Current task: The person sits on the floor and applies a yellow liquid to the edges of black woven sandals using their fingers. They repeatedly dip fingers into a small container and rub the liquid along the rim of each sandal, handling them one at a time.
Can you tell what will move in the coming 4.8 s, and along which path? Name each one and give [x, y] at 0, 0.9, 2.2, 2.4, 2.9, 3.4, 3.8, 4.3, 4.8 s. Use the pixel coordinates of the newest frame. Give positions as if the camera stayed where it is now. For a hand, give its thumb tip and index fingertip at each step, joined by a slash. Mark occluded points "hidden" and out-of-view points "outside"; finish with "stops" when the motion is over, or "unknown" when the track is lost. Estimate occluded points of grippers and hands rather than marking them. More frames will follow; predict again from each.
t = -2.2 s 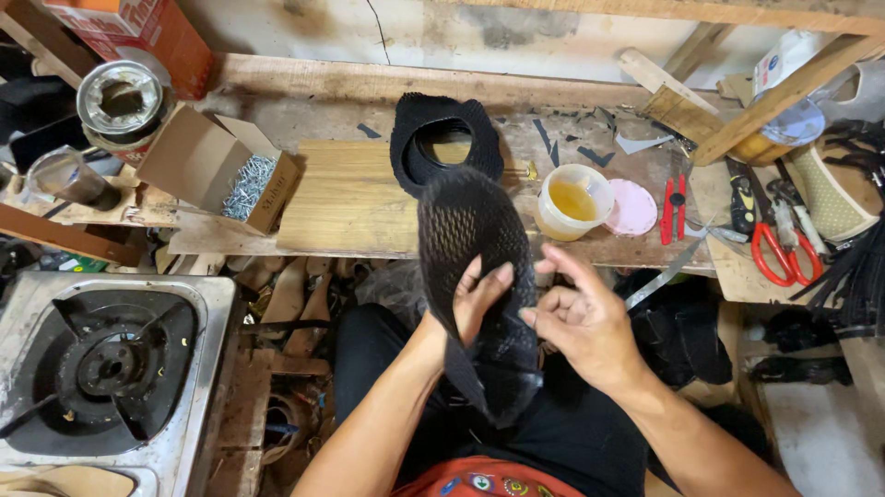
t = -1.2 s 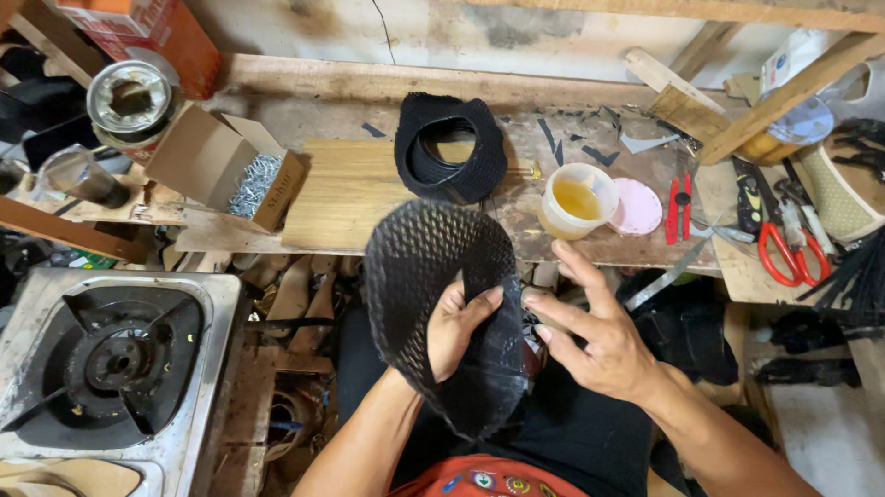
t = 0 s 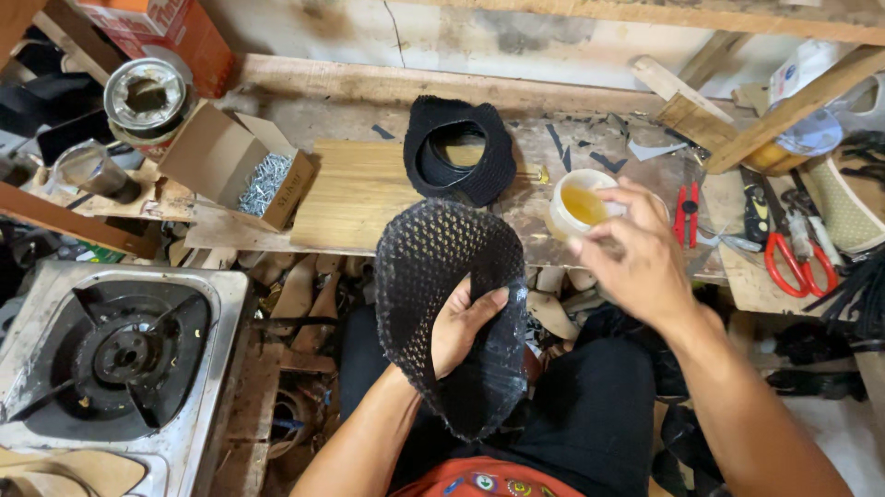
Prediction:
black woven sandal upper: [451, 306] [457, 275] [445, 351] [437, 341] [433, 394] [403, 432] [397, 434] [393, 437] [388, 437]
left hand: [503, 292]/[516, 287] [495, 304]/[510, 302] [514, 302]/[528, 287] [515, 313]/[534, 313] [516, 317]/[537, 313] [497, 463]/[514, 464] stops
right hand: [577, 253]/[586, 239] [535, 337]/[540, 274] [566, 341]/[540, 336] [556, 324]/[549, 311] [555, 362]/[531, 343] outside/[514, 493] outside/[516, 493] outside/[513, 493] outside/[511, 487]

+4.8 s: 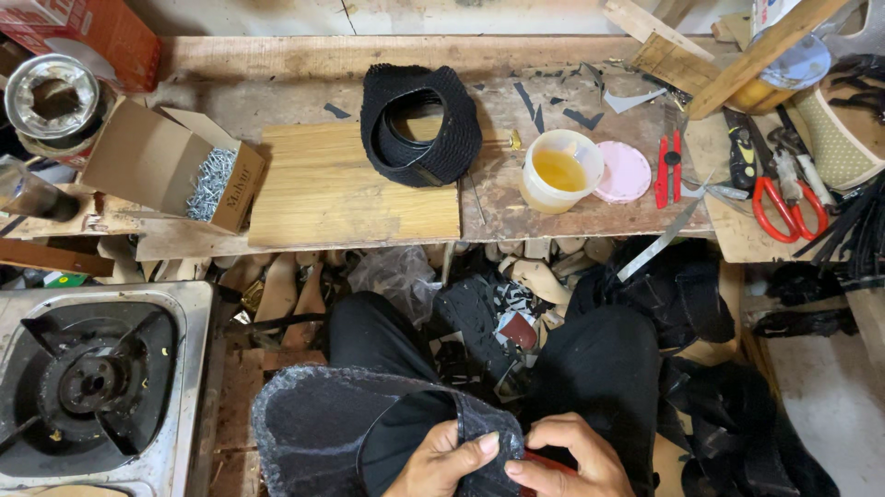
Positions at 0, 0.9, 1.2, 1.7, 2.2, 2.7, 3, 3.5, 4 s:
black woven sandal upper: [384, 428] [379, 427] [374, 412] [361, 402] [364, 403] [366, 394] [373, 385] [427, 368] [409, 383]
left hand: [491, 438]/[510, 437] [488, 432]/[506, 432] [480, 426]/[497, 420] [469, 417]/[485, 416] [471, 418]/[490, 411] [474, 403]/[489, 401] [477, 395]/[493, 391] [474, 377]/[488, 359] [510, 348]/[528, 338]
right hand: [517, 485]/[511, 466] [527, 476]/[514, 452] [516, 470]/[506, 452] [509, 465]/[492, 445] [536, 429]/[513, 417] [517, 455]/[501, 443] [538, 427]/[511, 422] [552, 384]/[536, 360] [511, 419]/[561, 345]

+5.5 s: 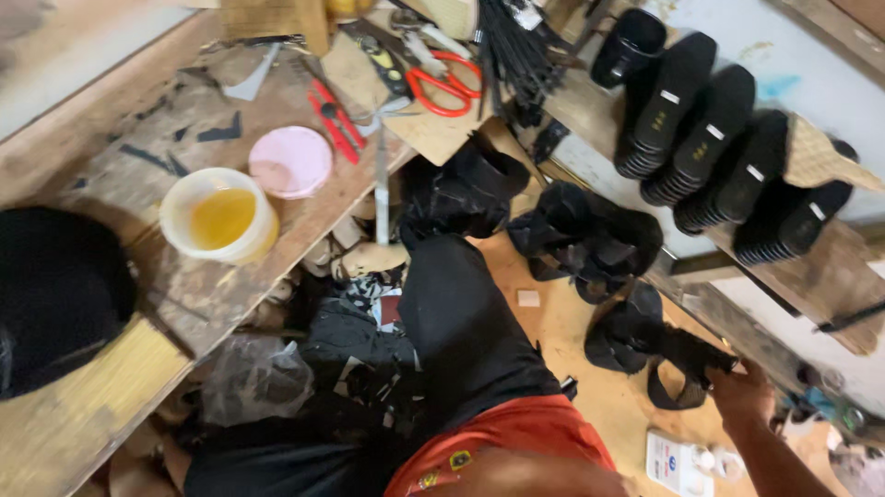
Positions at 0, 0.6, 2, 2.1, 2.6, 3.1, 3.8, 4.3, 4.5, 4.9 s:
black woven sandal upper: [58, 297] [58, 297] [34, 296] outside outside outside [245, 409] [269, 424] [267, 436] [272, 431]
left hand: outside/[563, 474] [101, 356]/[38, 344] outside outside outside outside [143, 366]/[137, 343] [204, 358]/[245, 323] [207, 357]/[247, 321] [193, 364]/[174, 336]
right hand: [697, 350]/[736, 336] [564, 285]/[574, 259] [285, 228]/[267, 201] [284, 227]/[266, 199] [266, 251]/[257, 191] [277, 232]/[280, 190] [265, 329]/[207, 314] [289, 317]/[236, 346] [282, 308]/[238, 343] [270, 237]/[250, 203]

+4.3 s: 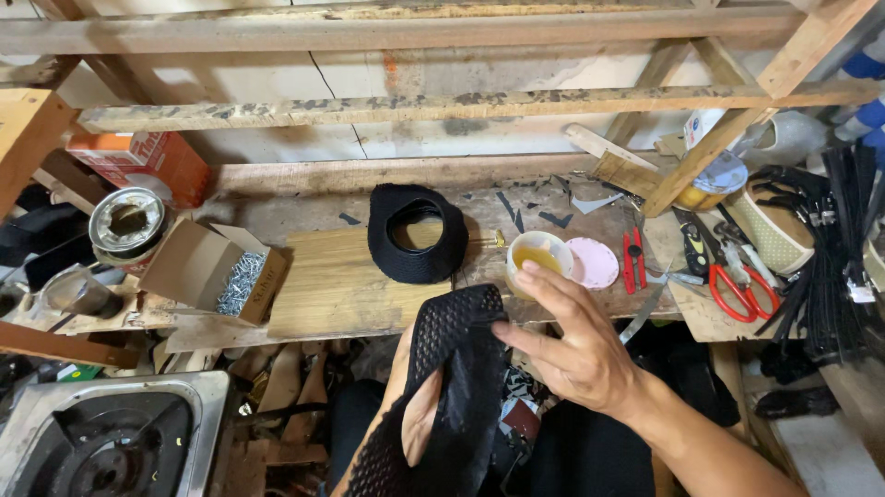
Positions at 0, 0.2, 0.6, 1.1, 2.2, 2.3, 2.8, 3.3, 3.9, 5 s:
black woven sandal upper: [440, 393] [429, 400] [427, 401] [433, 411] [455, 409] [461, 405] stops
left hand: [448, 322]/[480, 324] [447, 322]/[479, 323] [434, 319]/[433, 297] [422, 330]/[424, 336] [445, 334]/[460, 333] [443, 330]/[456, 330] [456, 337]/[449, 333] [460, 333]/[449, 320] [459, 336]/[463, 328] [448, 326]/[454, 320]
right hand: [524, 341]/[498, 329] [526, 333]/[501, 329] [528, 289]/[532, 262] [531, 287]/[546, 285] [523, 363]/[499, 352] [506, 389]/[493, 337] [512, 291]/[529, 253] [537, 287]/[556, 283] [523, 356]/[497, 335] [518, 380]/[505, 345]

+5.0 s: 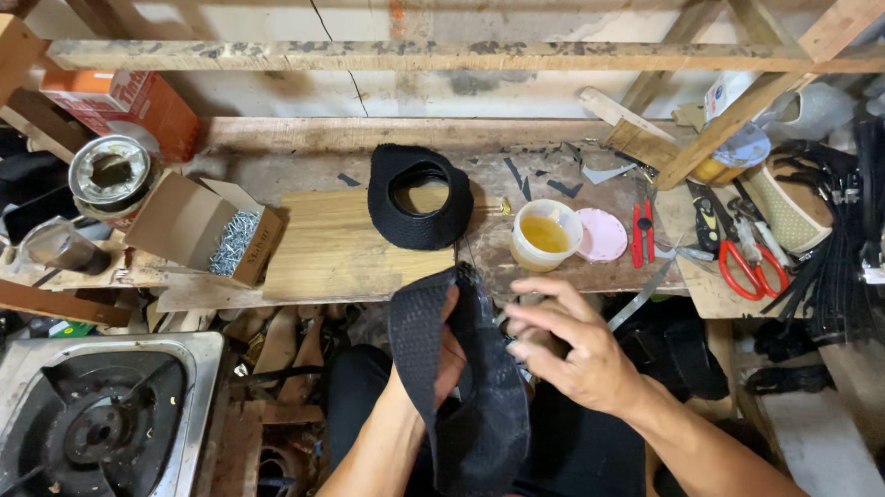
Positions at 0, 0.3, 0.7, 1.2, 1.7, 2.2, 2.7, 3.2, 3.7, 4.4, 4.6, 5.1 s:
black woven sandal upper: [460, 380] [478, 395] [429, 390] [442, 391] [444, 396] [443, 375] [436, 372] [449, 375] [450, 377] [442, 358] [437, 358] [426, 352]
left hand: [448, 294]/[454, 289] [471, 329]/[474, 347] [452, 330]/[462, 329] [466, 325]/[483, 318] [469, 329]/[482, 316] [465, 327]/[481, 336] [464, 330]/[479, 337] [482, 331]/[507, 326] [477, 335]/[490, 352] [476, 327]/[483, 351] [468, 333]/[480, 356] [458, 326]/[474, 336]
right hand: [519, 351]/[508, 316] [517, 304]/[512, 275] [530, 256]/[544, 239] [522, 349]/[497, 322] [528, 338]/[506, 325] [512, 340]/[500, 301] [529, 261]/[539, 236] [532, 345]/[506, 325] [543, 341]/[516, 329] [521, 352]/[509, 312] [517, 275]/[526, 249] [547, 289]/[544, 281]

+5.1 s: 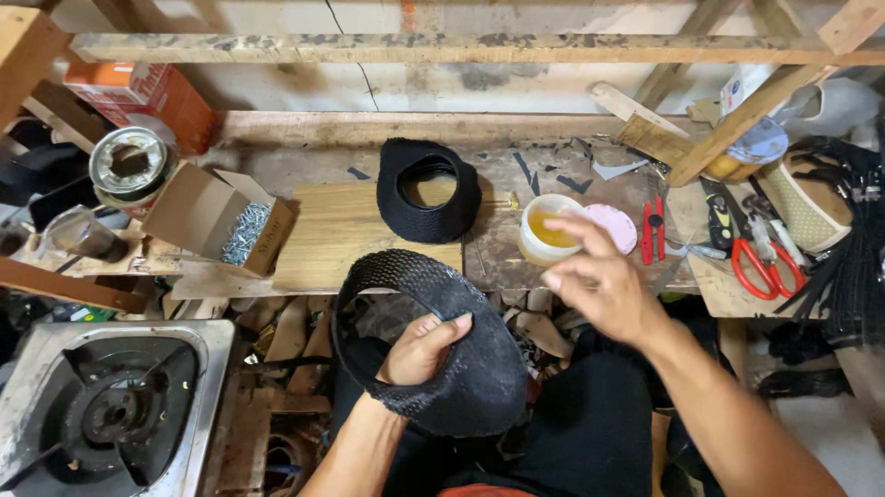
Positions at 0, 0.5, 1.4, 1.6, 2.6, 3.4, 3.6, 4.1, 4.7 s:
black woven sandal upper: [431, 345] [443, 358] [428, 351] [426, 348] [431, 356] [414, 383] [417, 384] [435, 398] [425, 397]
left hand: [464, 320]/[480, 330] [481, 334]/[495, 337] [465, 333]/[481, 351] [463, 332]/[479, 348] [473, 329]/[486, 358] [469, 349]/[490, 359] [474, 349]/[493, 358] [496, 372]/[513, 373] [484, 370]/[501, 369]
right hand: [553, 285]/[551, 277] [539, 326]/[511, 312] [536, 260]/[551, 234] [551, 276]/[554, 273] [531, 358]/[518, 312] [547, 256]/[557, 232] [554, 303]/[549, 287] [548, 344]/[512, 331] [539, 348]/[511, 334]

